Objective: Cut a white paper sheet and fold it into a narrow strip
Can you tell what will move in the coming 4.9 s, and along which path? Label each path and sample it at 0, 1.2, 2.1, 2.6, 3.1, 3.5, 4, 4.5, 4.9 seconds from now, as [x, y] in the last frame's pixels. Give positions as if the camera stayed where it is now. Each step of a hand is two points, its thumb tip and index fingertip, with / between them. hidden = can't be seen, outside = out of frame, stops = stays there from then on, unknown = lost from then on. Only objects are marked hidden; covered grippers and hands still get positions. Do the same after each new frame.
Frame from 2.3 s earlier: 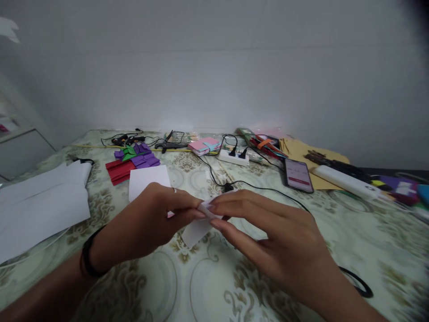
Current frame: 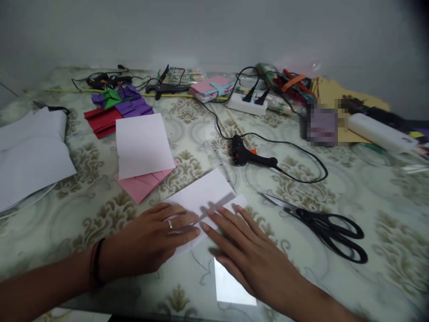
folded white paper sheet: [200, 208] [188, 228] [183, 228] [184, 226] [184, 225] [183, 224] stops
left hand: [177, 237]/[200, 234] [178, 238]/[195, 228] [180, 235]/[191, 223] [190, 241]/[192, 216] [188, 238]/[196, 215] [186, 237]/[195, 214] [187, 247]/[195, 214] [187, 252]/[195, 216] [187, 259]/[196, 214]
right hand: [217, 251]/[202, 227] [221, 252]/[204, 227] [207, 251]/[191, 221] [203, 252]/[190, 218] [218, 269]/[199, 251] [215, 272]/[193, 251] [216, 275]/[193, 255] [218, 291]/[193, 274] [219, 292]/[193, 275]

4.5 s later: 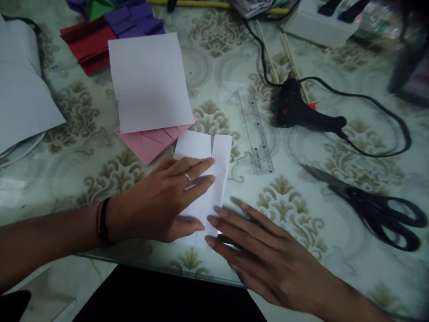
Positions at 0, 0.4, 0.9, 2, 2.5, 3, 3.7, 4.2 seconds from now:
left hand: [201, 219]/[214, 183] [201, 225]/[215, 181] [200, 226]/[221, 182] [200, 231]/[217, 178] [201, 228]/[218, 177] [202, 222]/[217, 175] stops
right hand: [233, 256]/[207, 240] [232, 256]/[206, 241] [233, 255]/[204, 240] [231, 249]/[207, 230] [230, 247]/[208, 228] [230, 246]/[207, 227] [237, 218]/[218, 197] [235, 194]/[216, 172]

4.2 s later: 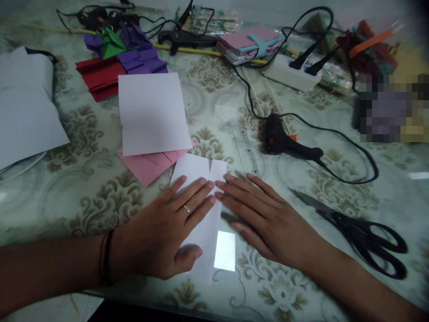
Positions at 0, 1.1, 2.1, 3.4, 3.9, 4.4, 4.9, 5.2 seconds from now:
folded white paper sheet: [196, 213] [193, 215] [194, 211] [194, 213] [196, 216] [214, 239] [206, 231] [211, 226]
left hand: [200, 251]/[216, 200] [201, 252]/[218, 204] [201, 250]/[214, 199] [197, 259]/[217, 204] [203, 255]/[216, 205] [198, 200]/[208, 197] [186, 228]/[205, 215] [186, 265]/[205, 216]
right hand: [233, 219]/[214, 195] [220, 201]/[211, 170] [230, 265]/[210, 237] [229, 214]/[218, 187] [231, 193]/[223, 173] [226, 216]/[220, 209] [226, 236]/[219, 220] [211, 274]/[201, 229]

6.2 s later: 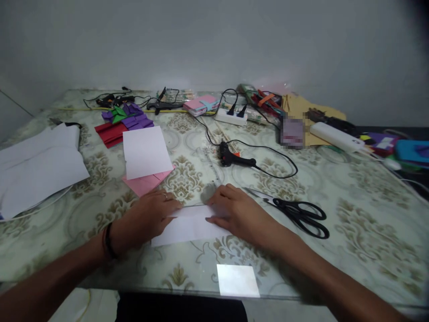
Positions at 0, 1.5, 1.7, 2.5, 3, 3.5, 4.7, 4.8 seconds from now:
folded white paper sheet: [192, 224] [197, 196] [198, 195] [193, 196] [185, 208] [187, 228] [183, 233] [183, 231]
left hand: [175, 213]/[180, 211] [160, 184]/[153, 197] [158, 183]/[153, 196] [164, 194]/[167, 189] [172, 206]/[173, 200] [177, 212]/[181, 217] [173, 212]/[175, 217] [174, 213]/[177, 216]
right hand: [211, 214]/[209, 206] [226, 182]/[229, 180] [226, 182]/[228, 180] [230, 186]/[223, 183] [204, 201]/[201, 201] [194, 212]/[193, 213] [202, 208]/[199, 205] [197, 210]/[196, 212]

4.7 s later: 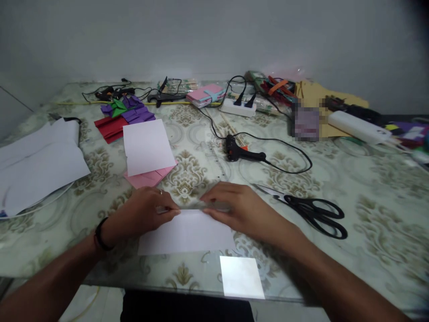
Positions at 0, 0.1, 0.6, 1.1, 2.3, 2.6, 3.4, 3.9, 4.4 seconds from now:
folded white paper sheet: [187, 232] [187, 230] [188, 238] [210, 219] [186, 199] [186, 208] [188, 208] [190, 204] [191, 199]
left hand: [176, 210]/[179, 215] [177, 211]/[180, 214] [181, 213]/[182, 220] [160, 185]/[157, 188] [163, 191]/[177, 191] [160, 197]/[182, 197] [179, 224]/[176, 222] [174, 208]/[185, 206] [174, 211]/[185, 205]
right hand: [206, 206]/[204, 203] [201, 209]/[200, 210] [196, 214]/[195, 219] [219, 198]/[218, 205] [217, 202]/[209, 179] [211, 209]/[199, 203] [208, 212]/[203, 215] [208, 199]/[202, 195] [208, 196]/[201, 192]

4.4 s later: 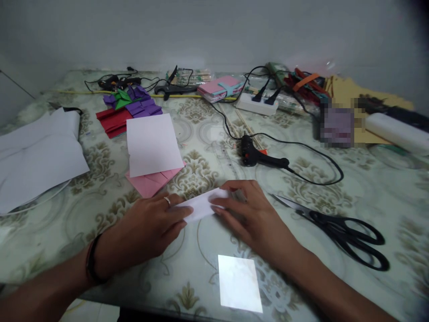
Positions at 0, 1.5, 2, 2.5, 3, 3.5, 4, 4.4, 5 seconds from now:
folded white paper sheet: [199, 207] [201, 229] [208, 231] [204, 228] [205, 224] [205, 224] [206, 228] [213, 237] [208, 248]
left hand: [179, 220]/[192, 214] [180, 221]/[193, 213] [193, 232]/[205, 221] [192, 233]/[205, 229] [190, 225]/[203, 220] [186, 218]/[198, 212] [187, 216]/[203, 212] [194, 239]/[204, 225] [190, 227]/[206, 234]
right hand: [220, 206]/[211, 201] [220, 233]/[208, 221] [220, 232]/[214, 230] [216, 246]/[205, 228] [223, 234]/[211, 221] [226, 223]/[213, 213] [224, 222]/[209, 215] [228, 226]/[212, 218] [231, 250]/[215, 236]

